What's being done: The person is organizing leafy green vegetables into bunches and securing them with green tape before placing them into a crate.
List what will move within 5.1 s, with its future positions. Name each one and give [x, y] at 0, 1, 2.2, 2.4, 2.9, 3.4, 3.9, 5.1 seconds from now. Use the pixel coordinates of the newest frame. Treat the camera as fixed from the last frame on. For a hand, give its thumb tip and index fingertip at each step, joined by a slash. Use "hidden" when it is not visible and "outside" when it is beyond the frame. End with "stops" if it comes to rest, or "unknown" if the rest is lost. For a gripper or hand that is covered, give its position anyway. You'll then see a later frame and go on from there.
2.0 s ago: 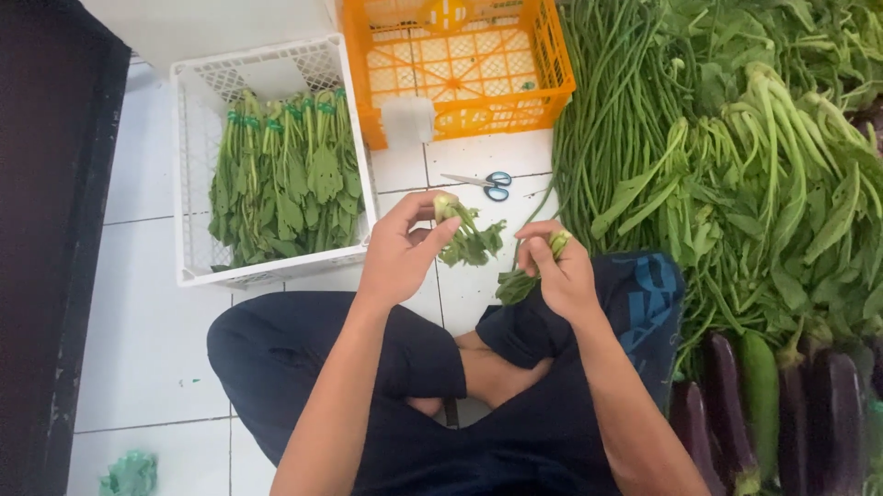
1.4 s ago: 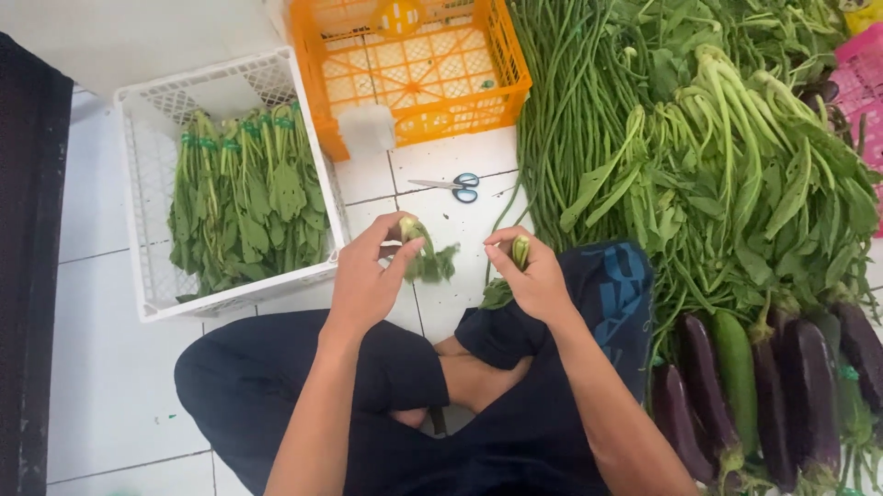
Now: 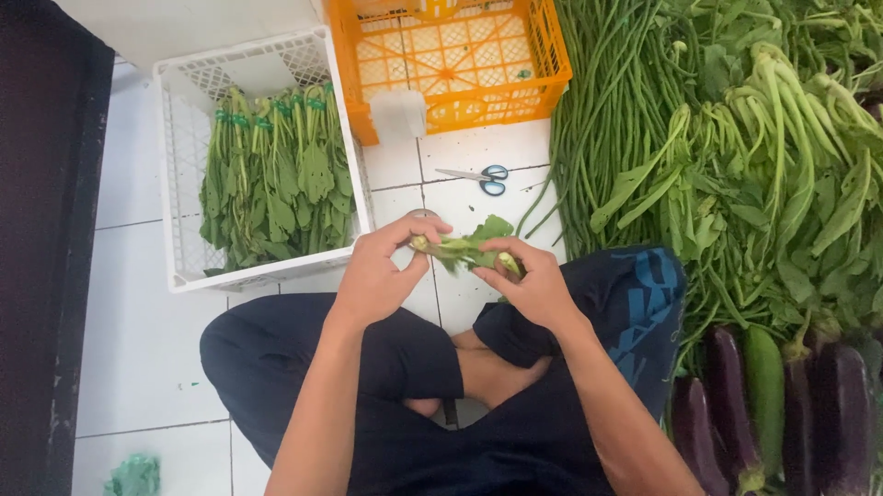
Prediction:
leafy green vegetable stalk: [466, 248] [520, 247] [513, 246] [512, 247] [505, 248] [493, 252] stops
leafy green vegetable stalk: [510, 267] [678, 151] [501, 245] [499, 246] [500, 242] [491, 243] stops
left hand: [422, 252]/[438, 242] [436, 276]/[440, 268] [430, 272]/[434, 261] [428, 272]/[432, 262] [440, 267]/[440, 255] [439, 265]/[440, 252] [432, 271]/[436, 262] [432, 273]/[434, 264]
right hand: [479, 269]/[481, 248] [655, 148]/[686, 98] [463, 265]/[459, 254] [477, 266]/[474, 256] [483, 257]/[482, 244] [488, 251]/[486, 239] [488, 267]/[485, 251] [502, 262]/[495, 241]

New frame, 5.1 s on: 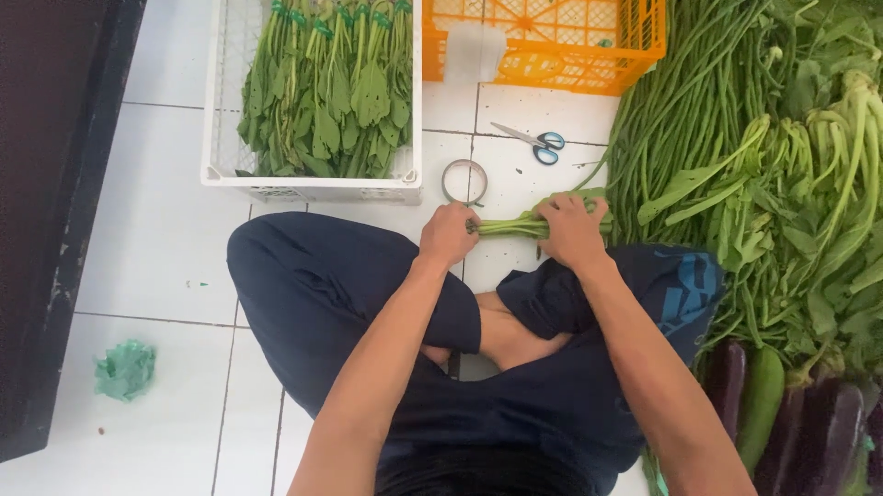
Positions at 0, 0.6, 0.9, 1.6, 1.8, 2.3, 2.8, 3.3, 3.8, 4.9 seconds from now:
right hand: [543, 238]/[540, 216] [500, 226]/[502, 218] [501, 227]/[501, 224] [495, 228]/[499, 221] [501, 229]/[496, 220] [510, 241]/[516, 228] [536, 234]/[532, 216] [547, 231]/[535, 211] [560, 227]/[544, 208] [552, 227]/[550, 207]

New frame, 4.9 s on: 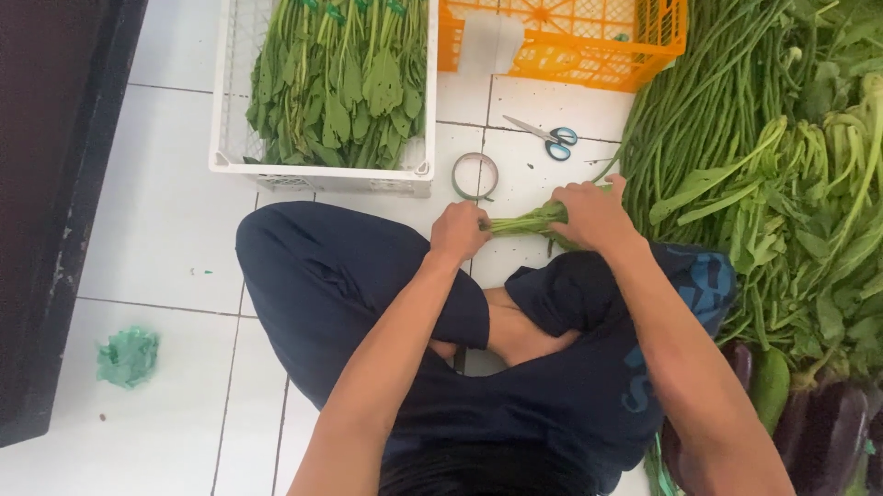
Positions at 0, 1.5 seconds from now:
left hand: [485, 234]/[486, 224] [497, 205]/[499, 189]

